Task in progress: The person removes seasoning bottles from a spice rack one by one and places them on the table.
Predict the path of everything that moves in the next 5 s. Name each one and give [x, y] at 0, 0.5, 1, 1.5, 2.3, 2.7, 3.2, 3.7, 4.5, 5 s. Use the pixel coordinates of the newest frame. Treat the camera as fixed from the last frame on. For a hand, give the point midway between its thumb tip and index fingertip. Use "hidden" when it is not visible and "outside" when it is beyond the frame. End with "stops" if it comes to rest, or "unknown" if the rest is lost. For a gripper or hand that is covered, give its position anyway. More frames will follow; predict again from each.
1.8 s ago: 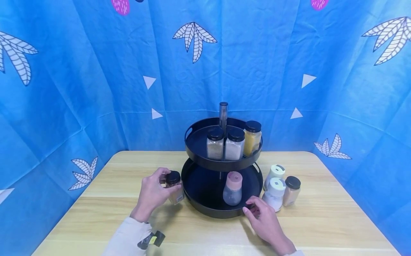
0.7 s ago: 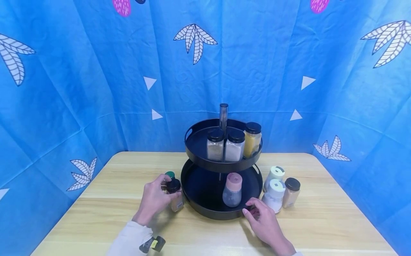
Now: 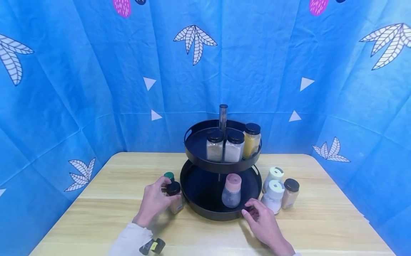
pink-capped seasoning bottle: [232, 191] [232, 191] [232, 191] [232, 191] [232, 191] [225, 191] stops
left hand: [173, 191] [172, 192] [173, 190] [175, 177] [207, 180] [221, 180] [227, 184] [227, 185] [227, 186] [223, 184]

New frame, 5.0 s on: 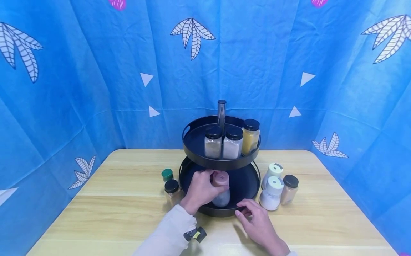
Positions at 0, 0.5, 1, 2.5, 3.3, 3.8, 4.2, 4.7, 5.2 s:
pink-capped seasoning bottle: [221, 189] [216, 187] [212, 188] [198, 184] [191, 182] [186, 179] [182, 175] [174, 172] [164, 171]
left hand: [222, 181] [216, 178] [212, 178] [198, 176] [189, 172] [185, 168] [181, 165] [172, 161] [161, 160]

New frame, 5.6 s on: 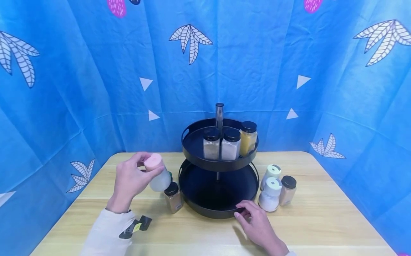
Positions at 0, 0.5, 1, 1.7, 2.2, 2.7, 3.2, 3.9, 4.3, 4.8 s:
pink-capped seasoning bottle: [157, 173] [151, 174] [149, 181] [154, 193] [154, 195] [155, 196] [154, 196] [146, 195] stops
left hand: [154, 163] [147, 164] [145, 173] [150, 184] [152, 187] [151, 188] [153, 186] [154, 167] [184, 162] [201, 157]
right hand: [234, 213] [233, 213] [233, 213] [233, 212] [234, 213] [233, 212] [234, 208] [255, 181] [262, 151] [252, 130]

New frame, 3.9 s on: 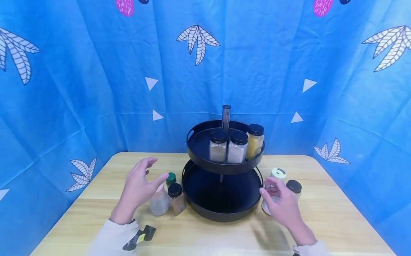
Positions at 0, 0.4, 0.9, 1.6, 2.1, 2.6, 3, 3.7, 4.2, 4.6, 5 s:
black-lidded jar of yellow spice: [255, 142] [255, 142] [255, 142] [253, 142] [253, 142] [253, 142] [254, 141] [256, 138] [256, 135] [258, 133] [261, 131]
left hand: [159, 168] [191, 164] [207, 159] [211, 164] stops
right hand: [261, 184] [269, 154] [259, 133] [250, 134] [249, 134] [250, 134] [251, 133] [254, 129] [255, 126] [257, 124] [262, 122]

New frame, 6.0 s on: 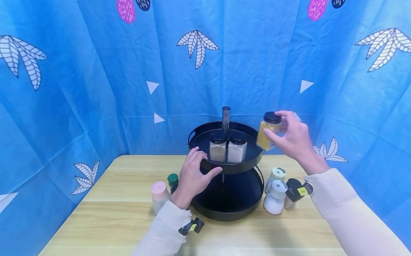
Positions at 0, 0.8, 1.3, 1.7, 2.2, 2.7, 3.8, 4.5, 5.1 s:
black-lidded jar of yellow spice: [268, 131] [274, 132] [279, 133] [282, 136] [286, 140] [287, 144] [292, 157] [294, 166] [296, 172]
right hand: [269, 122] [275, 123] [279, 124] [284, 127] [287, 131] [289, 134] [294, 148] [295, 155] [298, 162]

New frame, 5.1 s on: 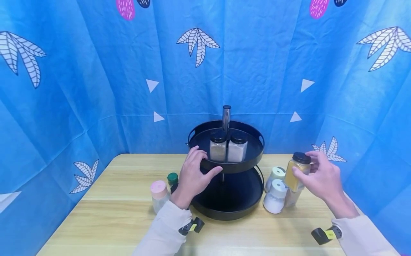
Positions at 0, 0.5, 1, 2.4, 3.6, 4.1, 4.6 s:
black-lidded jar of yellow spice: [297, 171] [298, 178] [299, 183] [294, 200] [291, 208] stops
right hand: [299, 162] [300, 168] [301, 174] [293, 191] [289, 199] stops

